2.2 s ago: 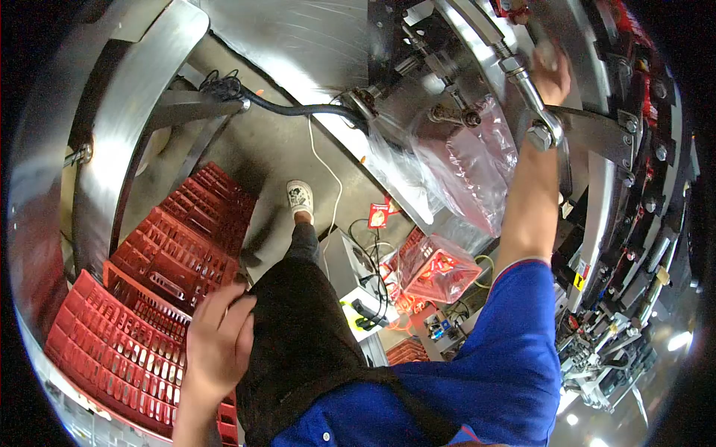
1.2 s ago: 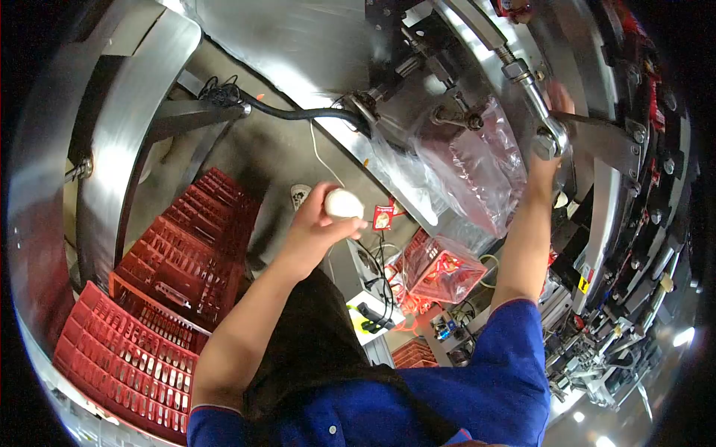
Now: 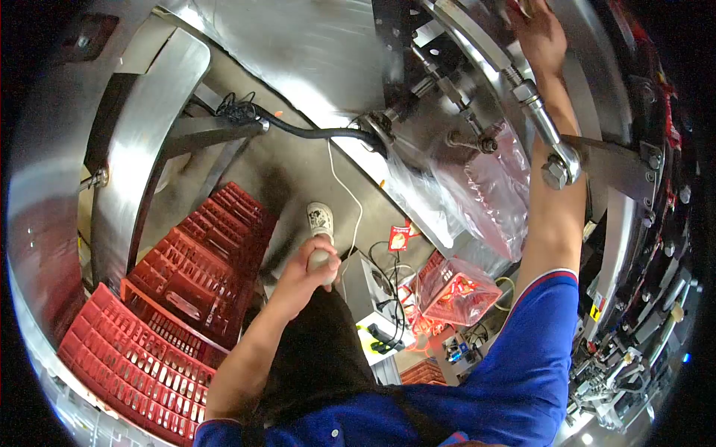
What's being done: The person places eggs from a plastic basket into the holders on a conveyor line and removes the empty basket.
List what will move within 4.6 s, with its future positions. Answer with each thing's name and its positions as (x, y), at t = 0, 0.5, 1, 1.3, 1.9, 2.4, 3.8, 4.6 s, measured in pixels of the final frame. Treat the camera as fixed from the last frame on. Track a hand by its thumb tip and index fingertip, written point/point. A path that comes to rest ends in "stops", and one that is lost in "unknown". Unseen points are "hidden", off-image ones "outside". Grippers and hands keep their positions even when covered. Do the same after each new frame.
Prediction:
white egg: (319, 260) (328, 259) (317, 341) (343, 373) (369, 392) (364, 343) (357, 365) outside
red snack pouch: (520, 8) (563, 177) (436, 324) (414, 361) (412, 377) (481, 284) hidden hidden
white egg: hidden hidden hidden hidden hidden (393, 317) (377, 338) outside
left hand: (338, 265)/(334, 254) (350, 280)/(336, 241) (347, 314)/(358, 312) (385, 358)/(400, 341) (410, 377)/(422, 352) (387, 314)/(397, 302) (372, 338)/(381, 321) unknown
right hand: (513, 14)/outside (548, 174)/(573, 165) (449, 366)/(444, 299) (419, 397)/(421, 348) (439, 394)/(436, 386) (491, 294)/(488, 285) (397, 262)/(394, 253) outside

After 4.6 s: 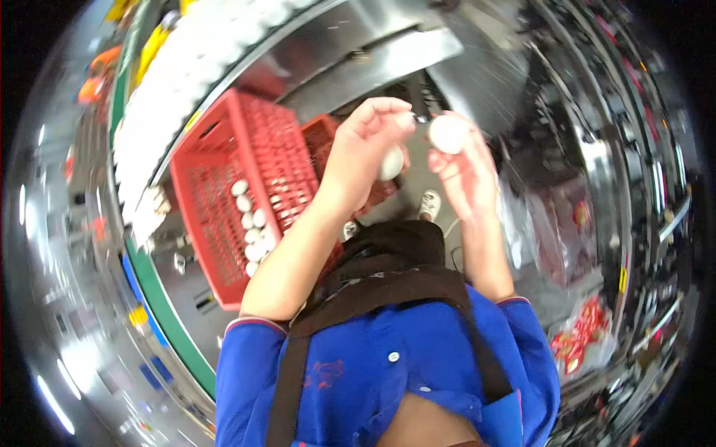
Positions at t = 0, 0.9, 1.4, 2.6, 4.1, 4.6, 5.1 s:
white egg: (389, 162) (177, 236) (189, 263) (176, 254) (154, 107) stops
white egg: (449, 133) (228, 272) (238, 279) (243, 250) (123, 110) hidden hidden
red plastic basket: (248, 190) (248, 190) (248, 213) (269, 192) (281, 186) stops
left hand: (401, 120)/(408, 111) (157, 239)/(166, 235) (175, 266)/(181, 259) (161, 258)/(166, 256) (147, 119)/(147, 104) (149, 116)/(147, 100) (191, 197)/(195, 183)
right hand: (468, 136)/(450, 114) (234, 280)/(221, 263) (247, 290)/(229, 274) (245, 256)/(237, 238) (124, 116)/(121, 103) (144, 82)/(141, 74) (261, 212)/(265, 195)

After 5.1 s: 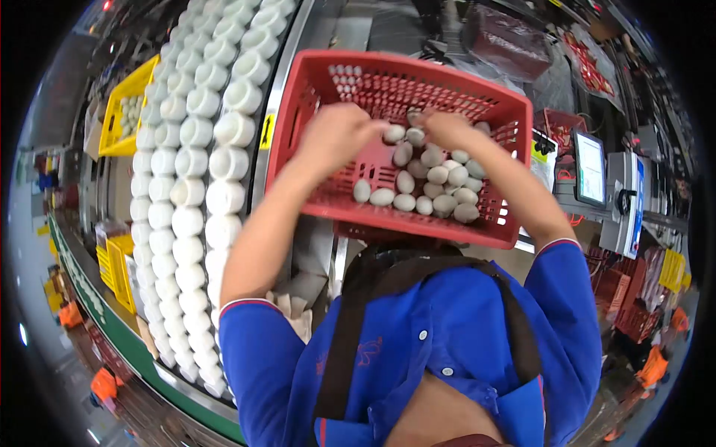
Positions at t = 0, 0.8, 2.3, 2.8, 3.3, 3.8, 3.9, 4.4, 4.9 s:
pair of pale eggs: hidden hidden (399, 140) (430, 100) (214, 122) (146, 166) (139, 166) (137, 185) (147, 176)
left hand: (383, 129)/(362, 133) (412, 162)/(403, 135) (411, 135)/(410, 135) (430, 78)/(443, 86) (219, 111)/(215, 93) (155, 165)/(142, 160) (150, 161)/(136, 160) (142, 177)/(130, 173) (158, 175)/(145, 168)
right hand: (427, 137)/(413, 124) (413, 156)/(406, 134) (411, 155)/(410, 128) (403, 154)/(407, 131) (401, 164)/(399, 134) (399, 171)/(391, 146) (399, 170)/(390, 145) (395, 175)/(377, 155) (394, 183)/(382, 173)

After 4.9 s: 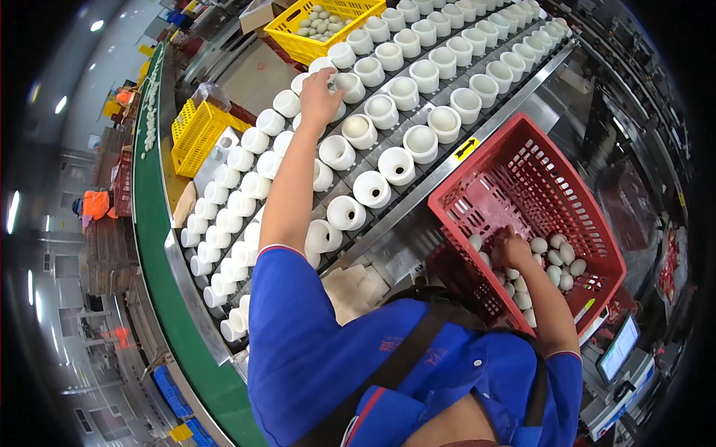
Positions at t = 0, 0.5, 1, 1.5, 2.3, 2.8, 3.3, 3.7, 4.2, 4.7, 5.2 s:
pair of pale eggs: hidden (505, 186) (392, 150) (329, 150) hidden hidden hidden hidden hidden hidden hidden
left hand: (342, 93)/(335, 76) (333, 198)/(334, 188) (366, 284)/(366, 279) (368, 283)/(366, 276) (434, 252)/(421, 256) (507, 271)/(518, 256) (514, 283)/(519, 256) (519, 286)/(522, 259) (526, 268)/(531, 262) (525, 213)/(521, 197) (531, 256)/(533, 238)
right hand: (503, 259)/(499, 244) (497, 214)/(502, 179) (395, 166)/(382, 147) (307, 138)/(302, 133) (553, 243)/(549, 230) (534, 255)/(537, 239) (530, 263)/(534, 251) (534, 264)/(538, 255) (568, 279)/(569, 254) (577, 272)/(582, 252) (572, 274)/(578, 255)

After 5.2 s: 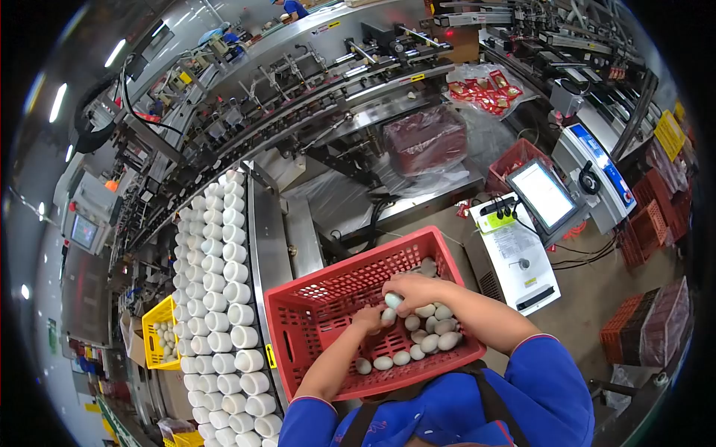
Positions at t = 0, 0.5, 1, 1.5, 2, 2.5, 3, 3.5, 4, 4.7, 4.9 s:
pale blue egg: (394, 301) (388, 303) (384, 284) (270, 392) (237, 439) (244, 440) stops
handful of pale eggs: hidden hidden (357, 337) outside outside outside outside hidden hidden hidden hidden
left hand: (392, 321)/(382, 309) (401, 322)/(389, 311) (369, 335)/(367, 324) outside/(230, 442) outside outside outside (210, 419)/(208, 427) (211, 400)/(189, 394) (422, 337)/(412, 318) (427, 338)/(418, 319)
right hand: (400, 310)/(387, 295) (397, 311)/(383, 295) (389, 298)/(377, 276) (270, 409)/(251, 399) outside outside (299, 389)/(290, 386) (363, 344)/(354, 338) (418, 313)/(416, 300) (416, 294)/(422, 288) (425, 304)/(421, 298)

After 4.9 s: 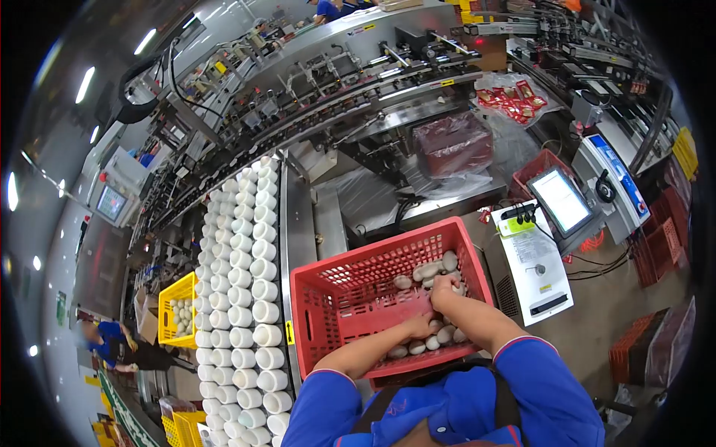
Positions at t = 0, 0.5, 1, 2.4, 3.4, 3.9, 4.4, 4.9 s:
pair of pale eggs: hidden hidden hidden (398, 299) (271, 432) outside (220, 434) hidden
left hand: (443, 328)/(436, 310) (416, 343)/(411, 334) (423, 352)/(421, 342) outside outside outside (254, 444)/(243, 438) (230, 426)/(222, 420)
right hand: (443, 297)/(440, 291) (439, 298)/(437, 293) (439, 301)/(439, 296) (402, 304)/(392, 294) (281, 437)/(263, 429) outside (225, 437)/(212, 436) (228, 401)/(222, 398)

